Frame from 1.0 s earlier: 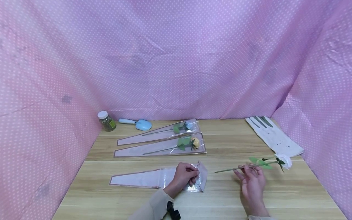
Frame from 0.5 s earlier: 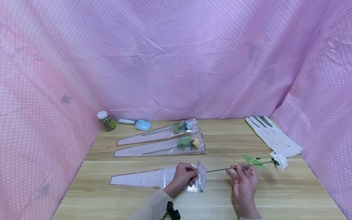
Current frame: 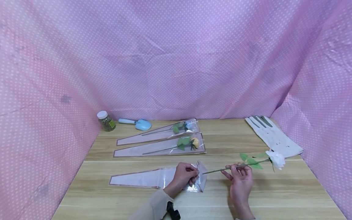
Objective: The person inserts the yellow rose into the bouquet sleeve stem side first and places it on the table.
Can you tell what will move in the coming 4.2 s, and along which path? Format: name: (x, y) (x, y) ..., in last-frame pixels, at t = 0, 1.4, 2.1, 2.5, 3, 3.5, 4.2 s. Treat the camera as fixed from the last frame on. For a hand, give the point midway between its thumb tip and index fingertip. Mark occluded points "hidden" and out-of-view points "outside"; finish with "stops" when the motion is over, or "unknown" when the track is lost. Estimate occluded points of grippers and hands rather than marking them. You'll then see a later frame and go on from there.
white artificial rose: (249, 164) (230, 167) (230, 168) (224, 168) (219, 169) (218, 170) (210, 169)
left hand: (198, 175) (204, 172) stops
right hand: (234, 166) (219, 169) (230, 165) (223, 167) (220, 168) (228, 169) (220, 170)

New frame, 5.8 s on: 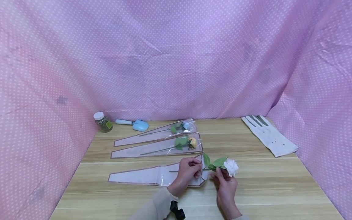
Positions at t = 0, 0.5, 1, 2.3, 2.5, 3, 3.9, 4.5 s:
left hand: (202, 167) (203, 168) (205, 170) (207, 169) (208, 170) (206, 163) (204, 175) (203, 175)

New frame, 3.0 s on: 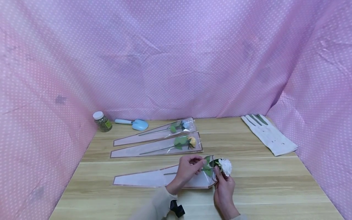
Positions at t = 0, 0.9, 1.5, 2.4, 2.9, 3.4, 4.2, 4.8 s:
white artificial rose: (201, 170) (202, 170) (203, 170) (199, 169) (196, 169) (195, 169) (191, 169) (187, 169)
left hand: (205, 163) (204, 174) (202, 174) (198, 170) stops
right hand: (217, 167) (219, 167) (219, 166) (227, 161) (224, 162) (221, 165) (218, 168) (216, 168)

